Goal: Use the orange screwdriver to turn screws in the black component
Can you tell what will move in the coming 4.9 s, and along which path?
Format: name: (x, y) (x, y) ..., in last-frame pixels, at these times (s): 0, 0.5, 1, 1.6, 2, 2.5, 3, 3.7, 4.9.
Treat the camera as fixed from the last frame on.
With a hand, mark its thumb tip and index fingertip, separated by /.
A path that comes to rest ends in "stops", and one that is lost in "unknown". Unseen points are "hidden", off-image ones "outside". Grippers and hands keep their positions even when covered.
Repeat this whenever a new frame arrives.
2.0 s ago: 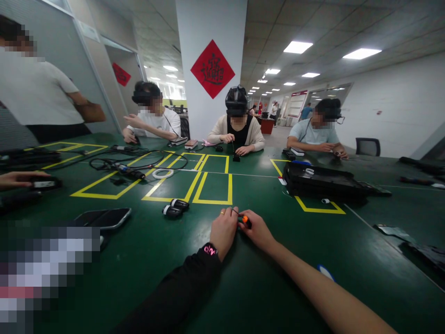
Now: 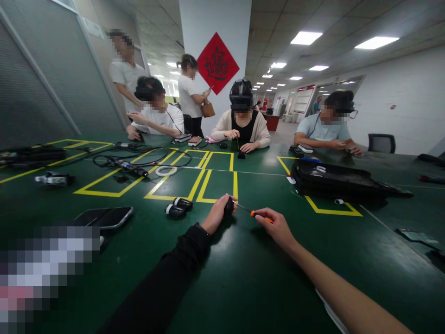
left hand: (228, 194)/(237, 200) (238, 201)/(239, 202) (240, 204)/(240, 205) (236, 201)/(234, 202) stops
right hand: (259, 216)/(255, 214) (267, 208)/(263, 209) (260, 225)/(259, 227) (259, 221)/(260, 222) (256, 222)/(252, 219) stops

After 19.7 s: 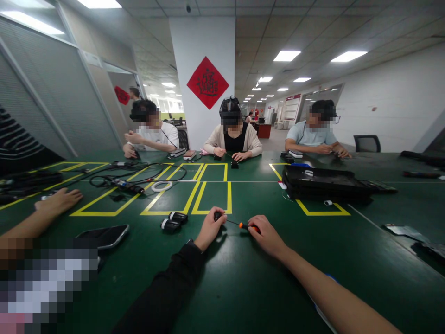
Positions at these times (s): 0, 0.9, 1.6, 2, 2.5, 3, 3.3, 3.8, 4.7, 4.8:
left hand: (226, 216)/(225, 214) (225, 216)/(224, 214) (226, 216)/(225, 214) (225, 215)/(224, 213) (226, 215)/(226, 213) (227, 214)/(226, 215) (226, 214)/(226, 215) (226, 214)/(225, 215) (218, 208)/(224, 214) (220, 208)/(225, 216)
right hand: (251, 227)/(248, 228) (249, 230)/(248, 226) (250, 228)/(248, 226) (251, 227)/(249, 223) (245, 234)/(244, 230) (249, 232)/(242, 228) (250, 237)/(246, 236) (249, 230)/(246, 228) (249, 227)/(247, 225) (250, 226)/(248, 225)

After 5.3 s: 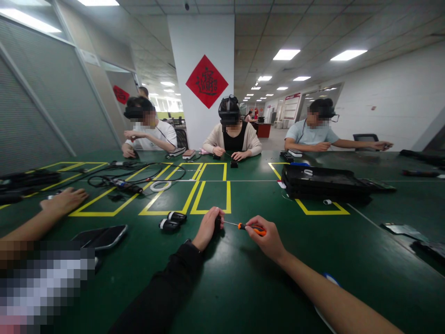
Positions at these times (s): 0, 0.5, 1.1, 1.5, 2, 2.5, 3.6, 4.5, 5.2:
left hand: (219, 208)/(224, 215) (218, 209)/(224, 215) (219, 209)/(224, 215) (219, 209)/(225, 215) (225, 218)/(226, 216) (222, 213)/(225, 215) (228, 219)/(225, 219) (228, 218)/(226, 216) (231, 221)/(226, 221)

